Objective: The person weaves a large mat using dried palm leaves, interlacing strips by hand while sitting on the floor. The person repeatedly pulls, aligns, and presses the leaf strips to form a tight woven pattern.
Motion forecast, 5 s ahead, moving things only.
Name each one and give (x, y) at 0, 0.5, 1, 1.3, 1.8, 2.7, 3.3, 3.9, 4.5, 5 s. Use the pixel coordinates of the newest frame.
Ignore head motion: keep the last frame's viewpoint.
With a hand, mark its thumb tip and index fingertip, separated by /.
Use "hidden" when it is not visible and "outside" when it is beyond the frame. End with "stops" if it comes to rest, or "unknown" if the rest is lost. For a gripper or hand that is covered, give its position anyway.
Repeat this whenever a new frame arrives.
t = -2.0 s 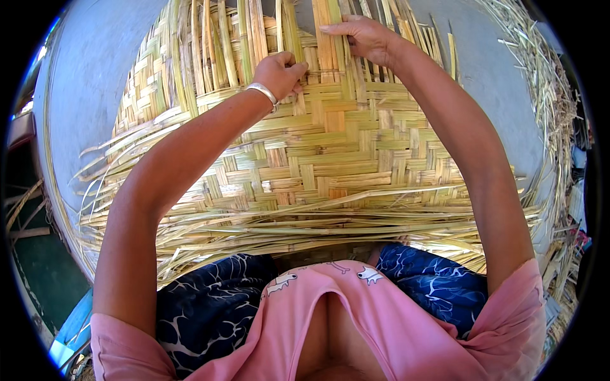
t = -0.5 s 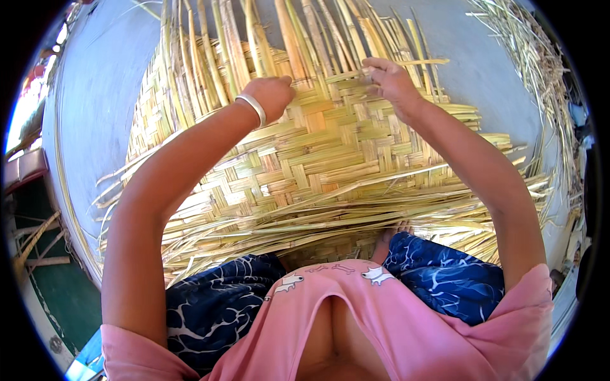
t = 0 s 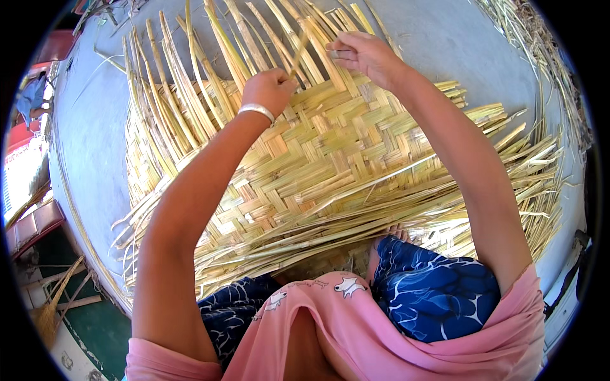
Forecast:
yellow-green dried leaf strip: (299, 53) (293, 71) (294, 82) (295, 82) (294, 86) (294, 79) (307, 84) (351, 65) (346, 42) (347, 56)
left hand: (294, 83)/(285, 86) (287, 82)/(282, 87) (287, 83)/(281, 87) (289, 81)/(283, 86) (288, 81)/(285, 86) (291, 81)/(288, 83) (294, 88)/(293, 84) (332, 79)/(331, 68) (348, 61)/(339, 63) (345, 60)/(337, 63)
right hand: (340, 36)/(334, 45) (306, 43)/(312, 33) (316, 55)/(328, 49) (314, 63)/(321, 60) (304, 71)/(312, 61) (307, 66)/(316, 51) (339, 60)/(339, 58) (370, 55)/(366, 53) (361, 18)/(363, 26) (347, 31)/(345, 26)

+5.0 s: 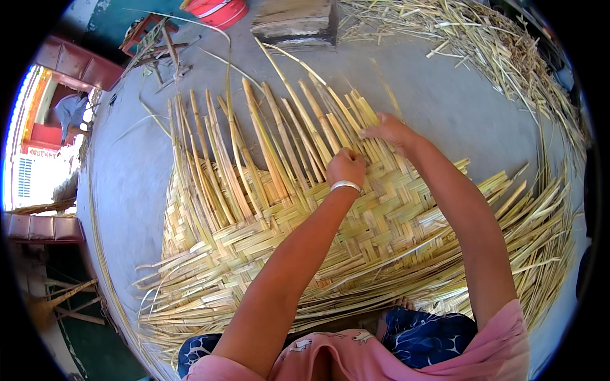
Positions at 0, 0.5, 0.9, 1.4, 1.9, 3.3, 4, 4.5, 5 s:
yellow-green dried leaf strip: (362, 152) (370, 158) (371, 166) hidden hidden hidden hidden hidden hidden
long dried leaf strip: (232, 124) (232, 124) (232, 124) (227, 136) (227, 114) (333, 125) (355, 98) (321, 214) (292, 229)
left hand: (361, 157)/(354, 159) (365, 166)/(365, 162) (367, 185)/(367, 170) (253, 167)/(238, 152) (238, 132)/(235, 137) (287, 179)/(289, 174) (285, 160)/(285, 146) (238, 264)/(234, 257) (230, 274)/(232, 268)
right hand: (361, 131)/(361, 124) (368, 144)/(367, 131) (375, 152)/(379, 131) (390, 201)/(387, 177) (391, 203)/(388, 183) (313, 145)/(291, 148) (330, 170)/(284, 193) (342, 233)/(345, 231) (333, 247)/(338, 245)

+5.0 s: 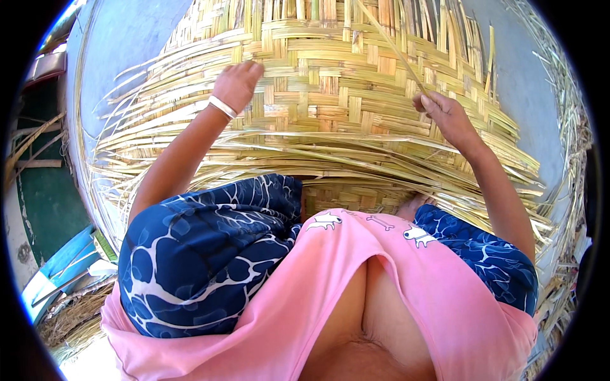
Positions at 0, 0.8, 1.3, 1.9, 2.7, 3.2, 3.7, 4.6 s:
long dried leaf strip: (396, 52) (384, 126) (378, 96) (424, 122) (405, 92) (363, 71) (363, 73) (308, 40)
left hand: (256, 79)/(262, 72) (357, 124)/(353, 107) (340, 109)/(335, 121) (374, 138)/(368, 152) (319, 77)/(303, 86) (218, 38)/(212, 27) (290, 135)/(287, 129) (227, 116)/(216, 117)
right hand: (424, 97)/(418, 102) (412, 142)/(413, 143) (420, 136)/(422, 109) (426, 125)/(415, 123) (470, 106)/(467, 109) (472, 107)/(470, 109) (471, 109)/(463, 110) (434, 154)/(443, 153)

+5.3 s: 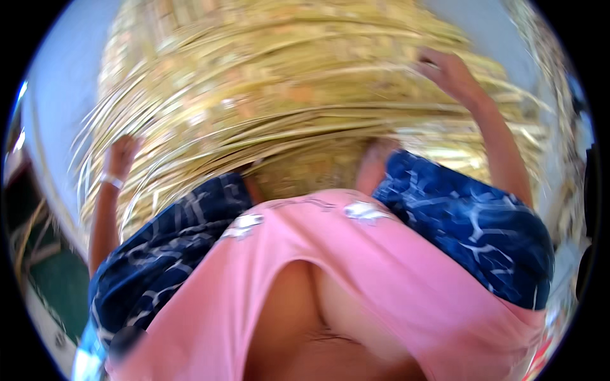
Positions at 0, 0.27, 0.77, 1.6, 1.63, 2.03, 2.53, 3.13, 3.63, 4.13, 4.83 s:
long dried leaf strip: hidden hidden (139, 83) (131, 101) (131, 100) (106, 130) (69, 164) hidden (87, 123) (216, 78) (281, 52)
left hand: (156, 128)/(147, 138) (165, 132)/(158, 142) (178, 122)/(177, 120) (111, 115)/(111, 115) (109, 114)/(110, 114) (70, 161)/(72, 156) (30, 215)/(30, 211) (53, 59)/(46, 66) unknown
right hand: (431, 82)/(433, 75) (449, 106)/(445, 98) (405, 63)/(398, 49) (238, 47)/(224, 33) (239, 47)/(226, 33) (243, 49)/(228, 36) (239, 52)/(224, 38) unknown

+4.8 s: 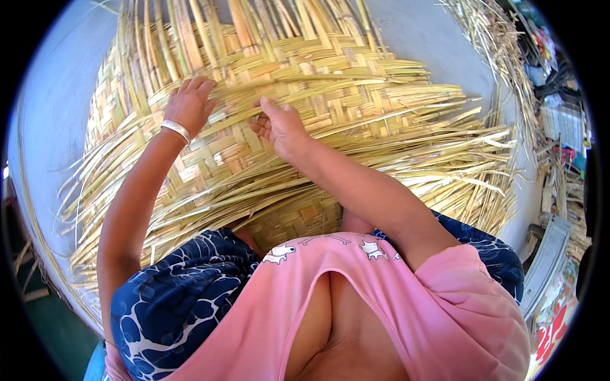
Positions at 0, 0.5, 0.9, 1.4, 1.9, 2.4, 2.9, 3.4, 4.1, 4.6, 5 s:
long dried leaf strip: (243, 110) (233, 88) (217, 91) (151, 101) (185, 108) (188, 106) (175, 91) (145, 72) (134, 83) (122, 87) (128, 57)
bunch of tan and green leaf strips: hidden hidden hidden hidden hidden hidden (158, 63) (158, 63) (158, 63) (147, 69) (137, 68)
left hand: (213, 98)/(212, 85) (187, 113)/(182, 117) (156, 137)/(154, 146) (41, 143)/(28, 158) (169, 128)/(172, 138) (166, 139)/(167, 146) (150, 123)/(148, 130) (121, 113)/(122, 117) (129, 87)/(132, 89) (120, 78)/(127, 75) (120, 84)/(129, 76)
right hand: (264, 98)/(258, 103) (283, 59)/(278, 64) (287, 38)/(280, 40) (279, 53)/(281, 56) (207, 82)/(206, 86) (209, 78)/(206, 83) (211, 53)/(209, 56) (187, 22)/(188, 24) (125, 68)/(135, 66) (124, 61)/(125, 62) (129, 43)/(131, 43)

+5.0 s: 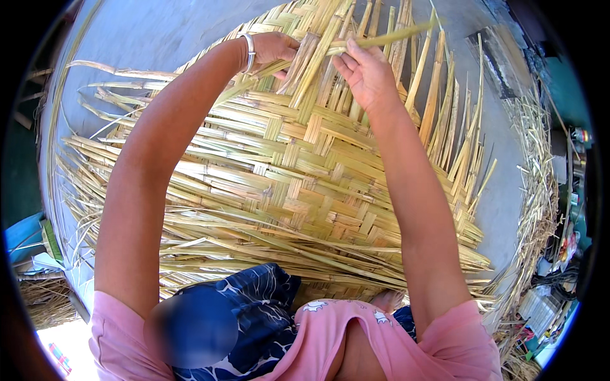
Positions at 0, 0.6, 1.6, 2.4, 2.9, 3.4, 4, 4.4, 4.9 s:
long dried leaf strip: (334, 48) (340, 101) (354, 106) (347, 111) (372, 118) (318, 61) (325, 60) (352, 65) (353, 75)
bunch of green and orange leaf strips: (386, 82) (386, 82) (386, 82) (386, 82) (386, 82) (386, 82) (390, 62) stops
left hand: (301, 60)/(308, 57) (273, 72)/(273, 72) (255, 76)/(253, 74) (269, 80)/(269, 74) (324, 108)/(322, 98) (323, 85)/(311, 89) (321, 92)/(309, 96) (329, 97)/(317, 95) (327, 97)/(317, 95)
right hand: (355, 42)/(351, 40) (381, 116)/(380, 118) (407, 125)/(405, 126) (417, 140)/(415, 141) (428, 133)/(423, 129) (388, 68)/(399, 67) (379, 53)/(382, 54) (393, 34)/(381, 39) (389, 43)/(385, 39)

